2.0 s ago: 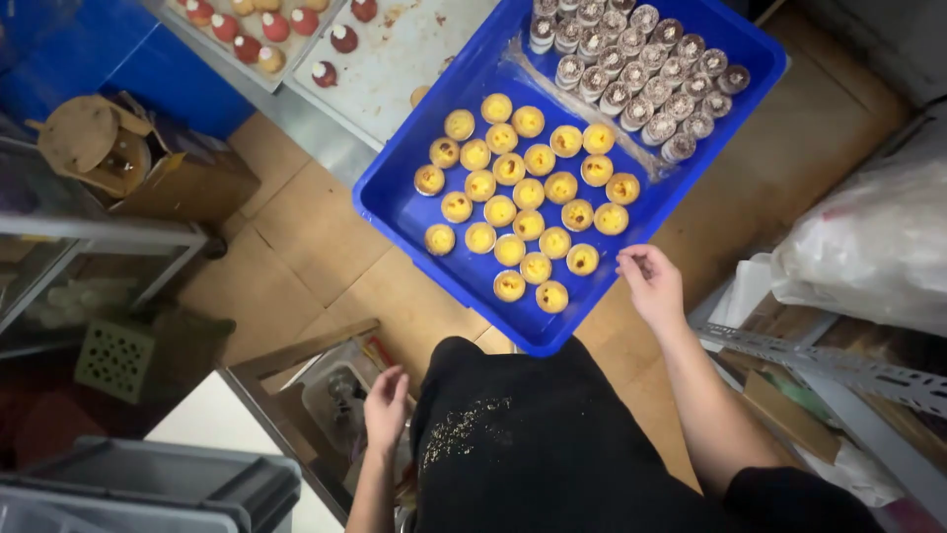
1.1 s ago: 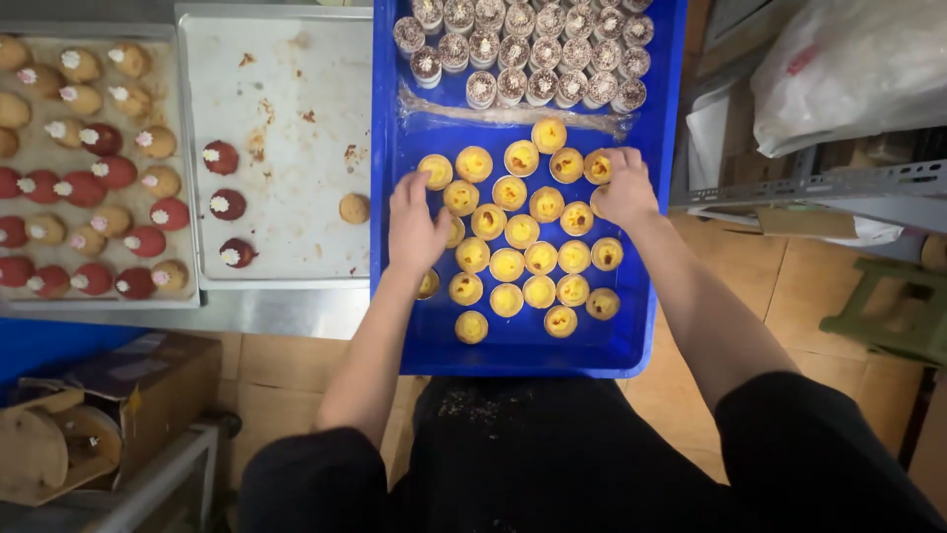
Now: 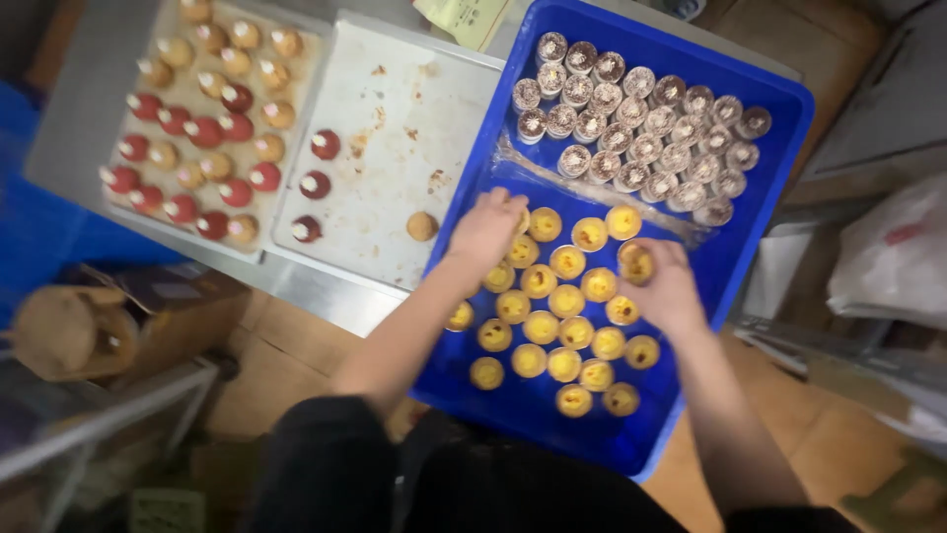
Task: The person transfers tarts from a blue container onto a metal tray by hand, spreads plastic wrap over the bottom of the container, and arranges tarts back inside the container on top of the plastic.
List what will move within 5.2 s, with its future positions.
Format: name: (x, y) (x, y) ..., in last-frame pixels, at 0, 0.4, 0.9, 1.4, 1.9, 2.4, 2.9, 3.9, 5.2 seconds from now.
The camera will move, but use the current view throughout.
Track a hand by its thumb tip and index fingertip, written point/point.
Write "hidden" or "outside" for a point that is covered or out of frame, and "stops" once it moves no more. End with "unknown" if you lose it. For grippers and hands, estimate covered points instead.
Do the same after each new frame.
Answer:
yellow egg tart: (515, 221) (364, 156) (377, 151) stops
yellow egg tart: (636, 264) (431, 194) (420, 162) (411, 134) stops
yellow egg tart: (543, 224) (543, 224) (543, 224) (554, 220) (452, 219) (356, 218) (338, 201) stops
yellow egg tart: (646, 251) (646, 251) (646, 251) (645, 253) (642, 251) (388, 231) (371, 207) stops
left hand: (506, 230)/(519, 200) (372, 168)/(350, 107) (359, 190)/(342, 139) (536, 207)/(547, 167) (552, 219)/(564, 185) (351, 213)/(337, 170) (337, 201)/(328, 157) (510, 259)/(524, 228) (353, 182)/(354, 144)
right hand: (620, 279)/(640, 242) (411, 209)/(415, 150) (403, 123)/(416, 103) (617, 242)/(656, 220) (621, 246)/(657, 225) (366, 236)/(368, 190) (361, 221)/(360, 182) (597, 229)/(639, 219) (414, 182)/(429, 155)

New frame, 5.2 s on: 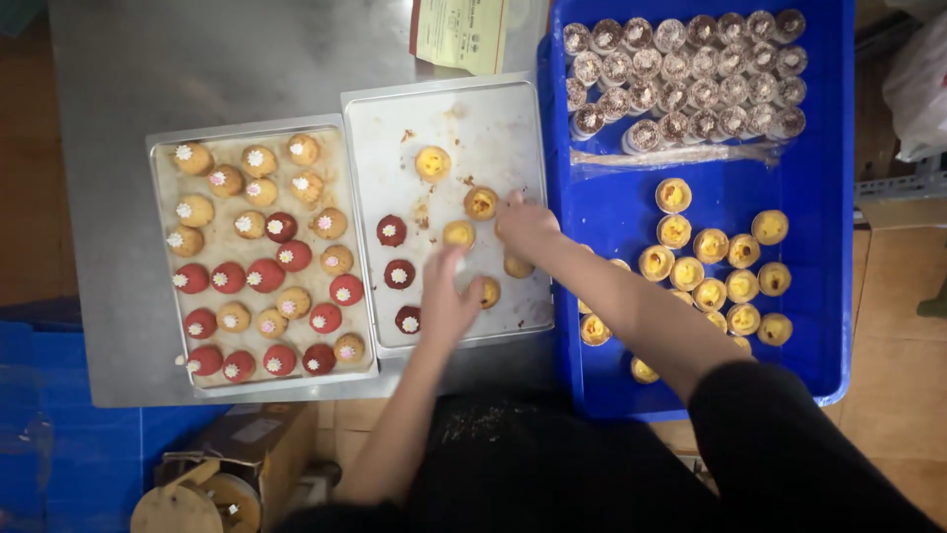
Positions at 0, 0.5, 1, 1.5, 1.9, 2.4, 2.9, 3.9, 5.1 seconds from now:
yellow egg tart: (675, 231) (675, 231) (675, 231) (680, 220) (656, 200) (505, 135) (490, 162) stops
yellow egg tart: (673, 195) (673, 195) (673, 195) (673, 195) (673, 195) (673, 195) (673, 195) (713, 233) (464, 121)
left hand: (479, 279)/(463, 245) (570, 302)/(567, 276) (604, 251)/(605, 227) (602, 260)/(599, 248) (619, 259)/(614, 247) (493, 243)/(487, 201) (393, 173)/(377, 115) (635, 278)/(635, 244) (609, 287)/(613, 251)
right hand: (507, 240)/(503, 207) (639, 251)/(650, 221) (698, 253)/(711, 203) (674, 243)/(689, 205) (644, 227)/(662, 178) (512, 160)/(509, 119) (594, 187)/(612, 145) (706, 256)/(726, 214) (648, 187)/(678, 154)

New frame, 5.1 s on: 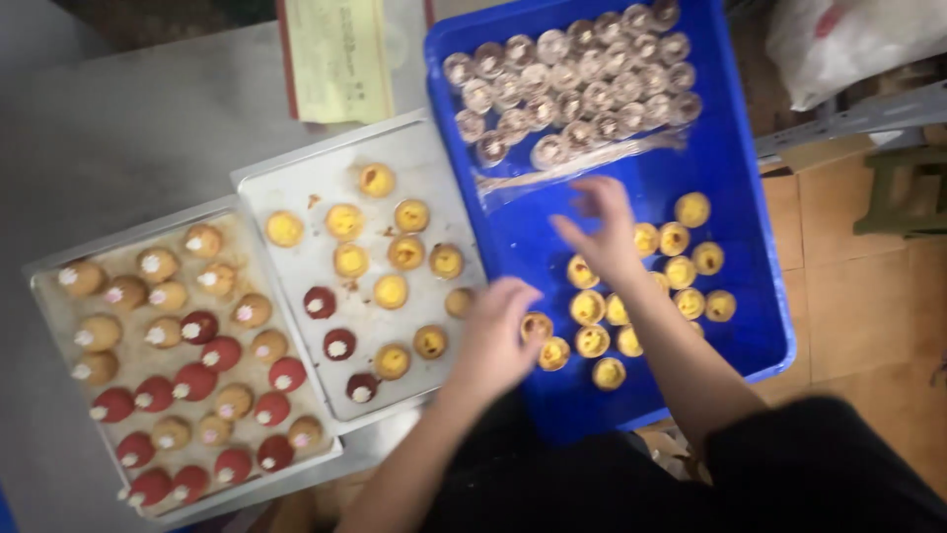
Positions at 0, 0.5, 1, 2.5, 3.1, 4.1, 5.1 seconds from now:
yellow egg tart: (583, 271) (588, 281) (595, 292) (455, 356) stops
yellow egg tart: (691, 209) (688, 210) (684, 211) (431, 290) stops
yellow egg tart: (587, 306) (587, 306) (587, 306) (587, 306) (600, 300) (304, 249) (318, 250)
yellow egg tart: (673, 238) (673, 238) (673, 238) (673, 238) (687, 227) (417, 167) (439, 169)
left hand: (536, 326)/(531, 292) (598, 277)/(605, 259) (598, 318)/(598, 280) (618, 320)/(610, 271) (621, 321)/(604, 283) (314, 261)/(276, 228) (560, 312)/(560, 301)
right hand: (554, 221)/(573, 186) (705, 230)/(682, 203) (677, 233)/(672, 191) (699, 255)/(711, 214) (672, 248)/(685, 213) (418, 171)/(415, 147) (666, 252)/(651, 212)

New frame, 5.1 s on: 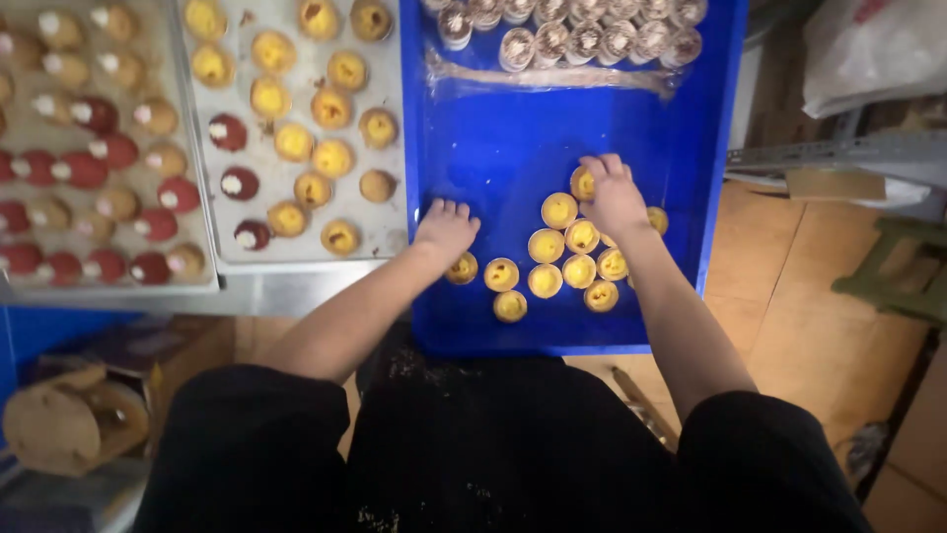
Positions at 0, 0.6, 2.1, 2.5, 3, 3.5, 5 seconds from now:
egg tart with dark spots: hidden (439, 202) (263, 5) stops
yellow egg tart: (586, 182) (495, 208) outside stops
yellow egg tart: (559, 210) (559, 210) (559, 210) (559, 210) (500, 182) (422, 144) outside
yellow egg tart: (653, 222) (653, 222) (653, 222) (653, 222) hidden hidden (585, 74)
left hand: (460, 237)/(466, 226) (446, 227)/(417, 184) (284, 44)/outside (490, 270)/(507, 232) (557, 228)/(575, 218) (430, 170)/(419, 117) (236, 12)/outside
right hand: (584, 210)/(583, 161) (480, 233)/(498, 198) (332, 33)/outside (644, 235)/(669, 212) (647, 244)/(640, 223) (629, 228)/(650, 199) (567, 74)/(615, 68)

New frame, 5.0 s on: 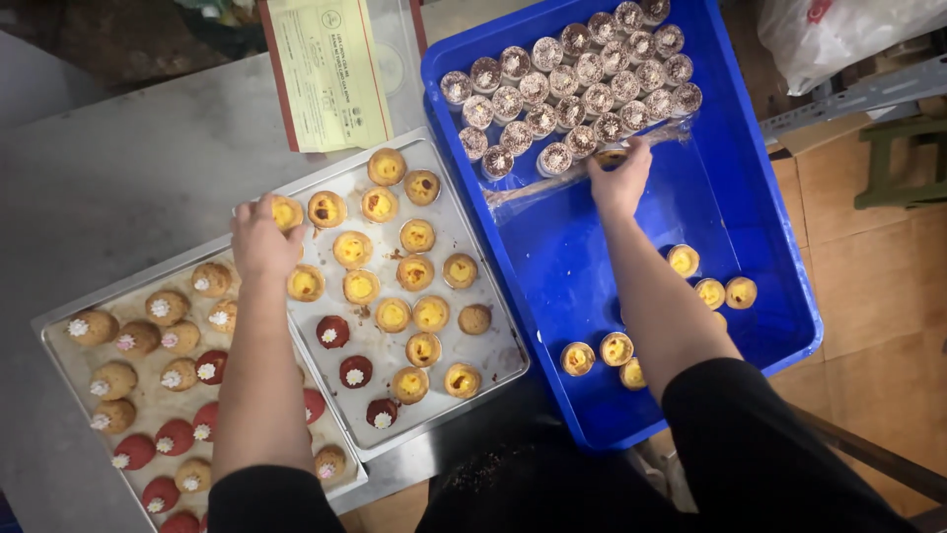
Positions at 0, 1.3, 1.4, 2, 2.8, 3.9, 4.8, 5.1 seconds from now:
yellow egg tart: (611, 155) (431, 202) stops
yellow egg tart: (577, 358) (577, 358) (577, 358) (512, 379) (423, 406) (424, 385) stops
yellow egg tart: (682, 261) (682, 261) (682, 261) (664, 251) (473, 360) (482, 331) stops
yellow egg tart: (636, 309) (636, 309) (636, 309) (636, 309) (636, 309) (636, 309) (618, 300) (453, 334)
yellow egg tart: (662, 288) (662, 288) (662, 288) (662, 288) (662, 288) (662, 288) (703, 268) (655, 279)
left hand: (305, 229)/(270, 197) (406, 398)/(383, 374) (469, 399)/(449, 372) (580, 342)/(575, 329) (444, 407)/(408, 394) (631, 371)/(623, 341) (632, 321)/(611, 284) (476, 344)/(443, 320)
right hand: (591, 160)/(633, 140) (466, 274)/(460, 213) (557, 269)/(582, 201) (671, 276)/(664, 232) (486, 364)/(468, 347) (667, 286)/(659, 244) (684, 281)/(696, 243) (636, 293)/(651, 251)

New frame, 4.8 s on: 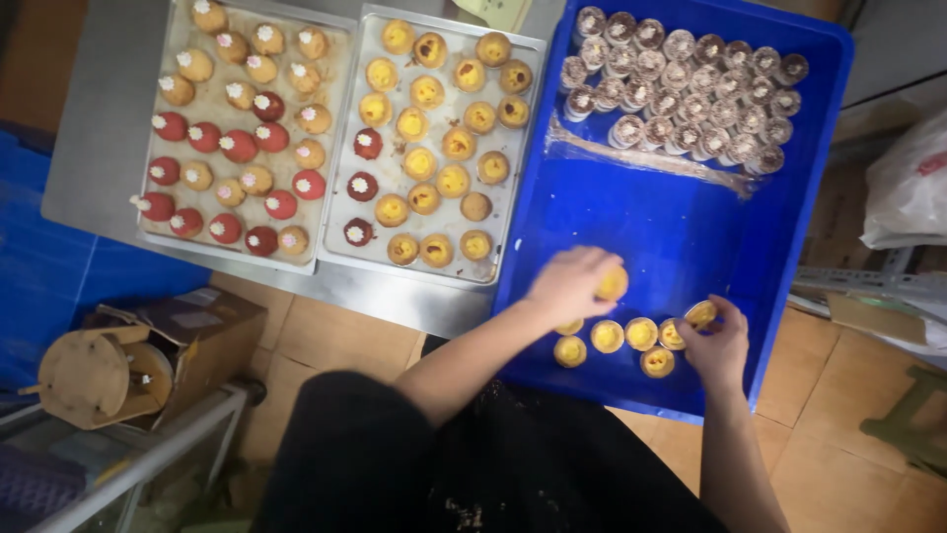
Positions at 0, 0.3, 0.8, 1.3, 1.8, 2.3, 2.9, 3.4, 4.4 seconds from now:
yellow egg tart: (610, 281) (462, 223) (459, 221) (456, 219) (456, 219) (456, 219) (456, 219) (456, 219) hidden
yellow egg tart: (701, 315) (654, 280) (527, 233) (451, 103) (424, 85) (461, 111) hidden hidden hidden
yellow egg tart: (578, 329) (578, 329) (578, 329) (578, 329) (578, 329) (578, 329) (578, 329) (586, 306) hidden
left hand: (608, 306)/(614, 263) (473, 240)/(462, 204) (463, 234)/(462, 193) (361, 281)/(356, 251) (342, 278)/(337, 252) (381, 286)/(379, 258) (569, 345)/(602, 319) (575, 325)/(585, 286) (482, 234)/(478, 202)
right hand: (678, 320)/(711, 298) (628, 287)/(666, 260) (507, 248)/(534, 206) (442, 128)/(454, 83) (420, 108)/(429, 65) (456, 145)/(473, 106) (672, 383)/(696, 340) (664, 339)/(677, 305) (507, 206)/(519, 164)

